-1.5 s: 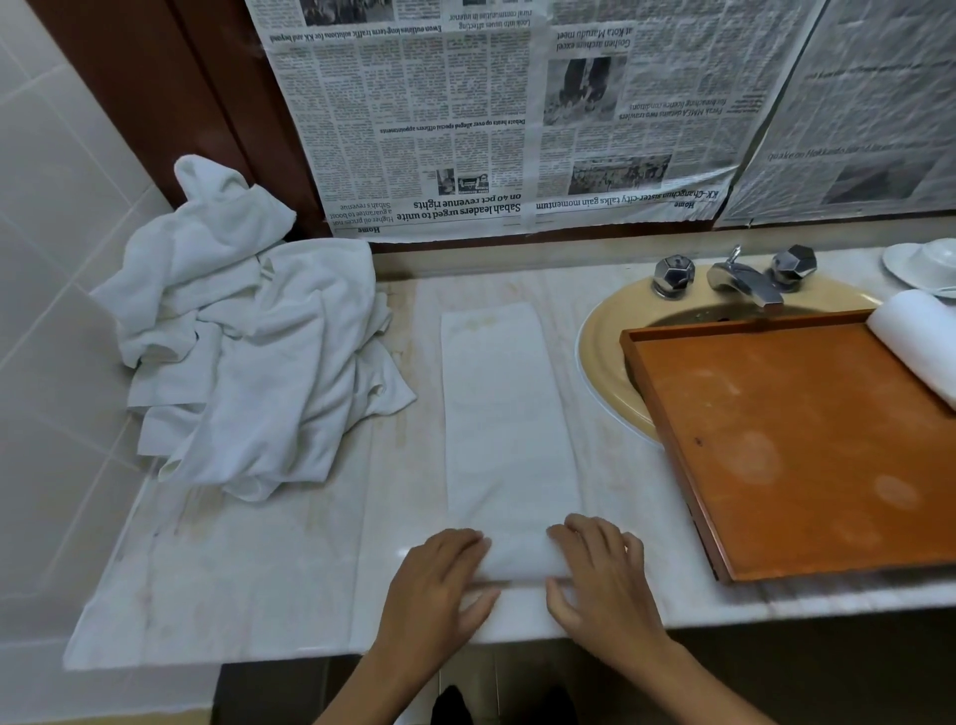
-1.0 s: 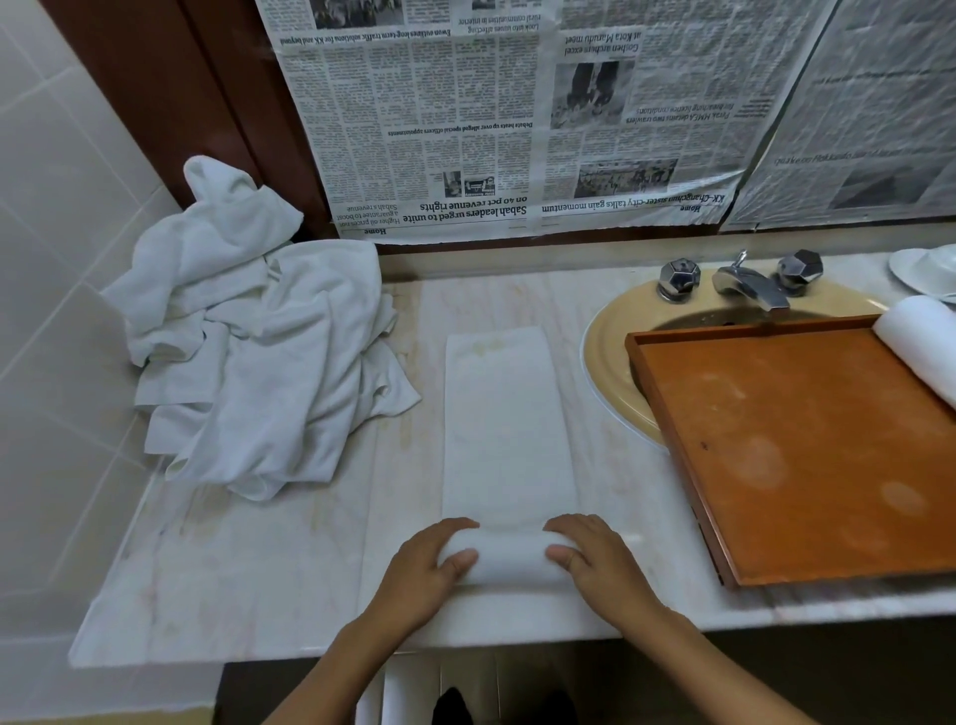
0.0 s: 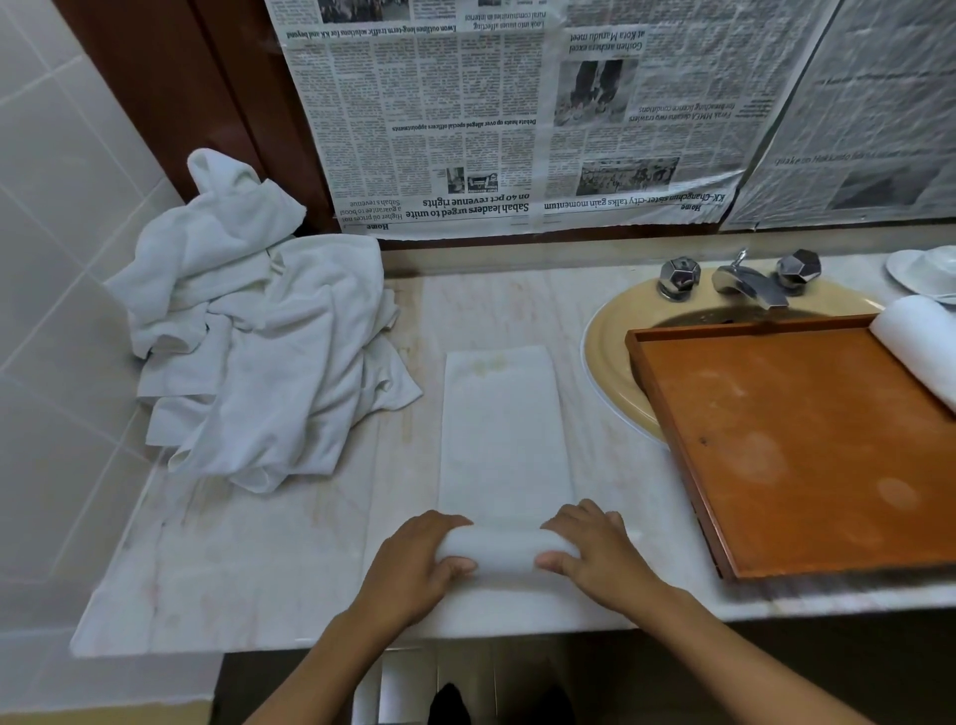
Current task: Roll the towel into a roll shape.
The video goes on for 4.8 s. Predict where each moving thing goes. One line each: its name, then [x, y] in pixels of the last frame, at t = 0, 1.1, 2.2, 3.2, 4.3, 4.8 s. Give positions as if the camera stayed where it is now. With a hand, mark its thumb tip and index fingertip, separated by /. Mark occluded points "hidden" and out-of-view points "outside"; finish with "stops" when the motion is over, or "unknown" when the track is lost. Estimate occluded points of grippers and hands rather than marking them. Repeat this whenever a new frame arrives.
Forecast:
white hand towel: [505, 481] [501, 516] [494, 529] [496, 535] [500, 546] [494, 543]
left hand: [474, 553]/[471, 516] [463, 565]/[473, 530] [467, 545]/[468, 506] [476, 547]/[474, 502] [479, 535]/[479, 510] [494, 586]/[470, 513]
right hand: [533, 543]/[533, 517] [529, 547]/[525, 533] [528, 542]/[523, 524] [522, 547]/[523, 518] [525, 527]/[532, 513] [501, 589]/[529, 525]

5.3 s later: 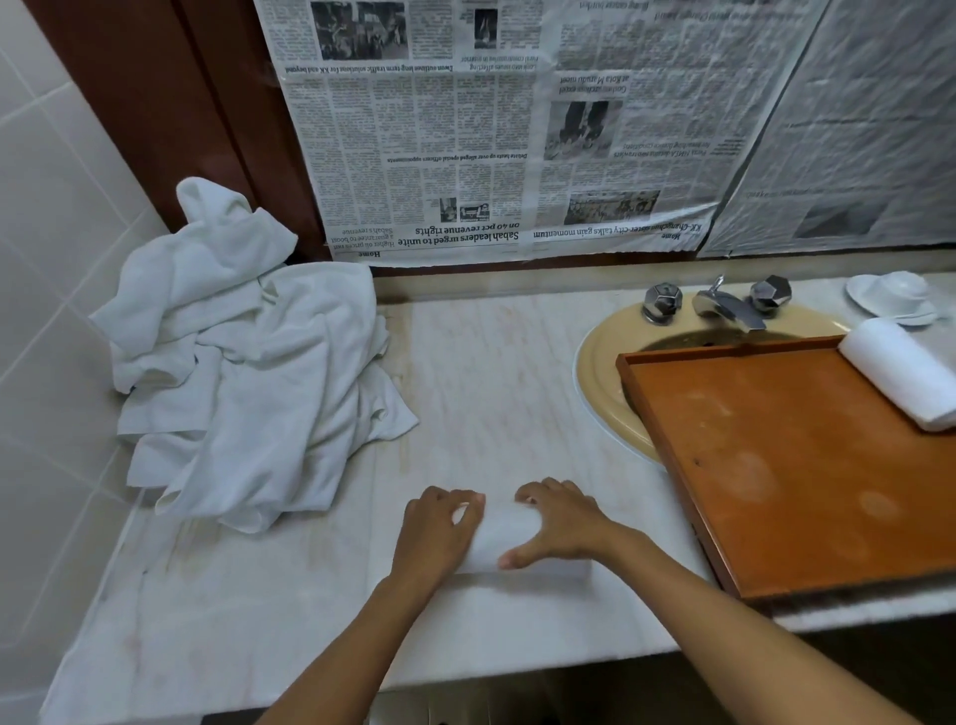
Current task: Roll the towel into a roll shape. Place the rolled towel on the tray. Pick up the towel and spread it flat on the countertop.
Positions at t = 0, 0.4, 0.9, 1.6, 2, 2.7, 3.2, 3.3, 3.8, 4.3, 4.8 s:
white hand towel: [509, 538] [517, 583] [758, 453] [887, 361] [876, 357] [888, 354] [866, 341] stops
white hand towel: [279, 399] [279, 399] [279, 399] [279, 399] [279, 399] [279, 399] [279, 399] [279, 399] [279, 399] [304, 392] [394, 423]
left hand: [478, 497]/[480, 498] [481, 533]/[491, 534] [610, 454]/[595, 427] [750, 417]/[727, 381] [752, 416]/[731, 377] [757, 413]/[729, 378] [675, 424]/[672, 411] [601, 448]/[598, 438] [244, 451]/[214, 437] [235, 446]/[222, 447] [382, 316]/[354, 322]
right hand: [499, 562]/[517, 497] [499, 623]/[536, 575] [714, 478]/[747, 465] [860, 363]/[888, 366] [845, 415]/[877, 375] [853, 397]/[902, 358] [709, 432]/[727, 399] [635, 445]/[647, 409] [478, 465]/[487, 442] [480, 462]/[487, 437] [438, 301]/[384, 241]

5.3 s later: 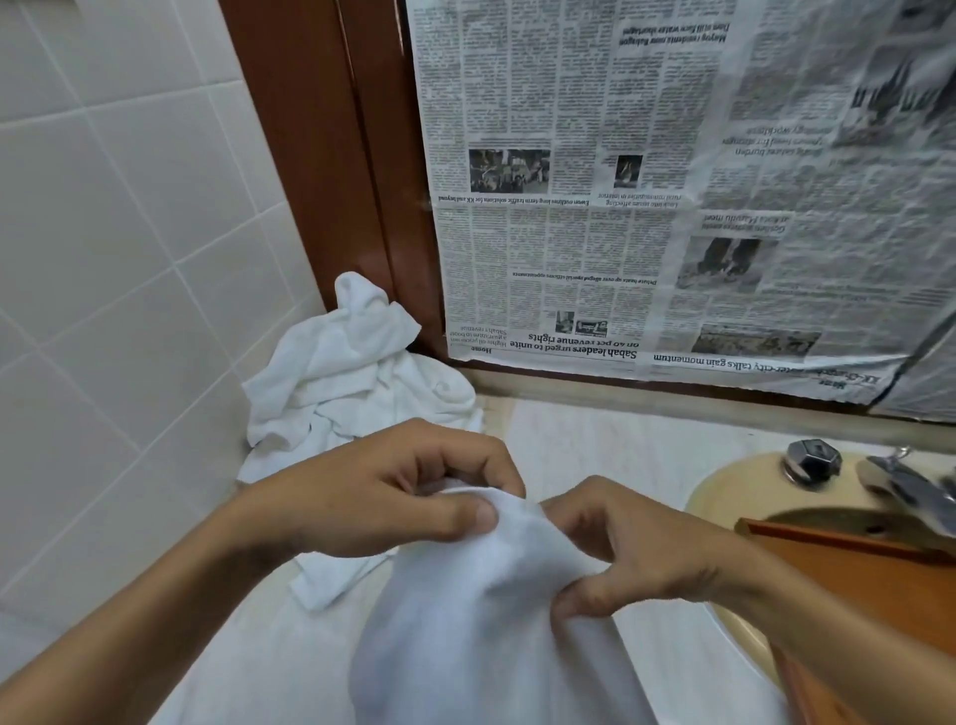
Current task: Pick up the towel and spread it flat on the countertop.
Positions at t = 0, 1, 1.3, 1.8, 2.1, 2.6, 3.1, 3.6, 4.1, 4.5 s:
white hand towel: [493, 628] [492, 544] [549, 577] [549, 594] [555, 594] [551, 608] [548, 631] [556, 659] [551, 649] [556, 585]
left hand: [504, 508]/[525, 527] [544, 308]/[540, 302] [587, 531]/[574, 485] [441, 675]/[412, 645] [438, 653]/[428, 662] outside [447, 578]/[433, 595] [437, 651]/[409, 667] [473, 525]/[467, 532] [499, 432]/[495, 447]
right hand: [548, 598]/[533, 583] [574, 596]/[549, 565] [644, 629]/[646, 627] [653, 689]/[683, 702] [666, 684]/[679, 676] outside [681, 642]/[692, 663] [691, 722]/outside [654, 574]/[659, 582] [649, 468]/[643, 475]

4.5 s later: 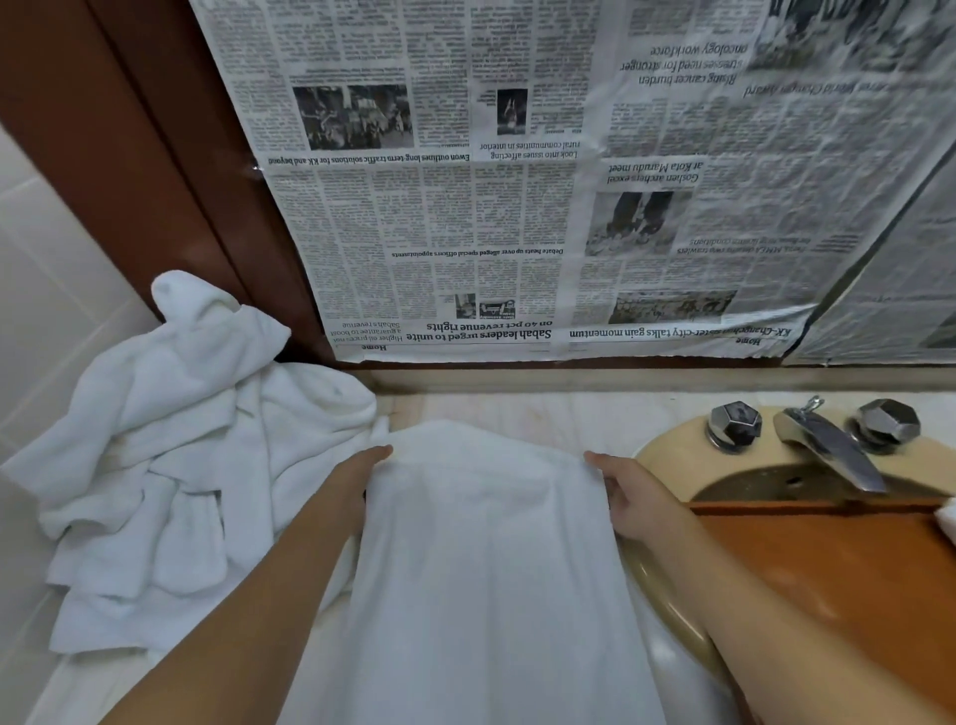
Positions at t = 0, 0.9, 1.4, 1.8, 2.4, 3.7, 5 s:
white hand towel: [490, 605] [499, 559] [500, 536] [501, 556] [498, 627] [500, 624] [500, 647]
left hand: [402, 449]/[400, 466] [423, 411]/[406, 402] [431, 419]/[414, 393] [457, 428]/[436, 403] [434, 608]/[417, 553] [650, 614]/[626, 599] [583, 618]/[581, 641]
right hand: [575, 463]/[569, 470] [597, 410]/[628, 414] [599, 428]/[609, 395] [543, 425]/[563, 396] [545, 573]/[564, 524] [611, 440]/[623, 446] [587, 400]/[581, 400]

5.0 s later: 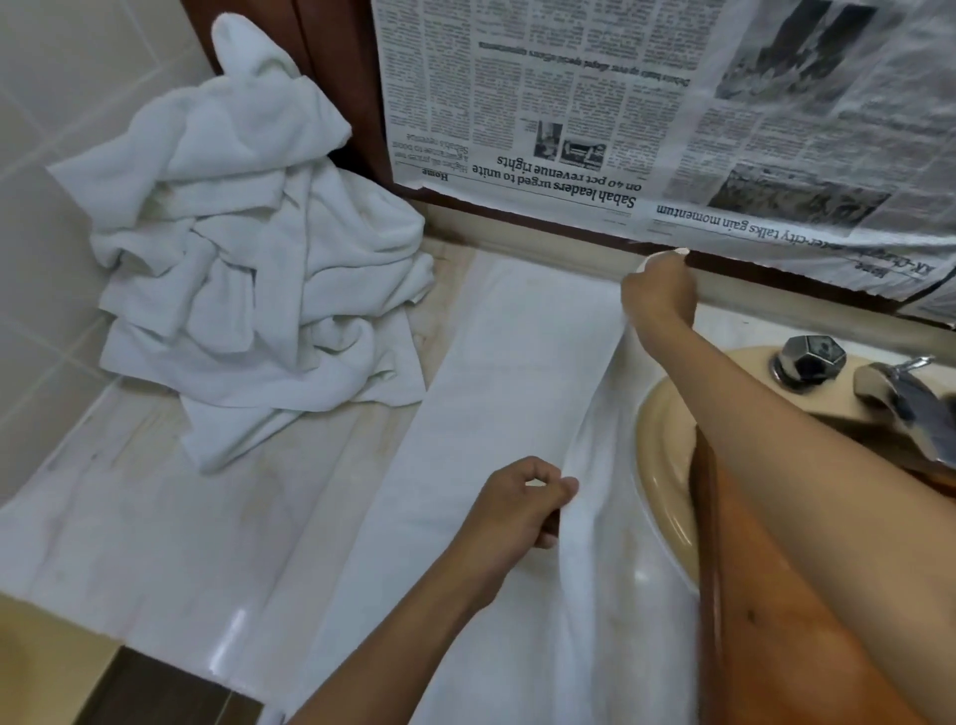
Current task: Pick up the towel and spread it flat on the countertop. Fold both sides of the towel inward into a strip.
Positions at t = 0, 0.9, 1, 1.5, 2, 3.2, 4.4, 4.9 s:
white hand towel: [485, 486] [489, 442] [502, 418] [511, 396] [506, 399] [499, 404] [504, 424] [487, 447]
left hand: [575, 478]/[567, 496] [435, 400]/[424, 403] [448, 372]/[438, 376] [451, 341]/[445, 355] [455, 345]/[444, 355] [471, 288]/[463, 296] [473, 439]/[460, 393] [461, 465]/[454, 420]
right hand: [650, 287]/[644, 283] [510, 291]/[510, 284] [519, 280]/[533, 260] [563, 266]/[569, 276] [542, 276]/[565, 260] [499, 319]/[504, 287] [537, 301]/[562, 275] [488, 404]/[516, 361]

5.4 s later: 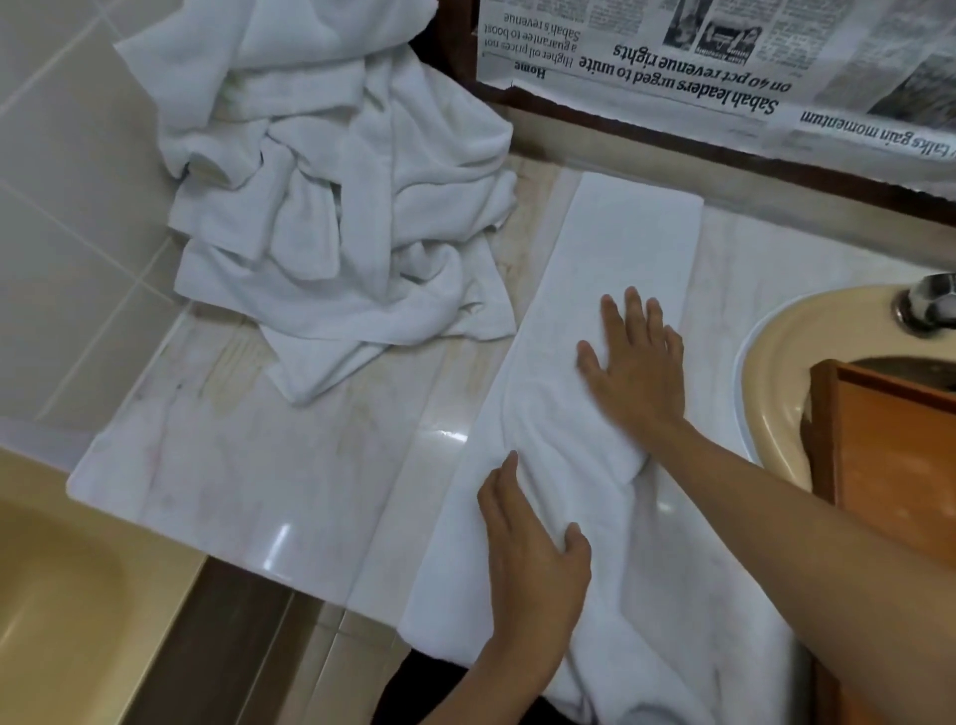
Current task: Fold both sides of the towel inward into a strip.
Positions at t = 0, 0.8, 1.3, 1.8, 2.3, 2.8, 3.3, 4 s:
white hand towel: [568, 426] [575, 460] [565, 451] [565, 439] [573, 432] [571, 422] [578, 442] [563, 441]
left hand: [576, 523]/[516, 451] [516, 680]/[550, 620] [505, 459]/[494, 481] [477, 435]/[465, 444] [525, 330]/[508, 349] [505, 378]/[498, 378] [469, 526]/[450, 514] [474, 462]/[457, 451]
right hand: [589, 344]/[614, 300] [588, 346]/[614, 302] [586, 347]/[601, 303] [574, 347]/[598, 302] [573, 348]/[600, 299] [573, 349]/[601, 300] [580, 341]/[606, 296] [527, 402]/[546, 342]

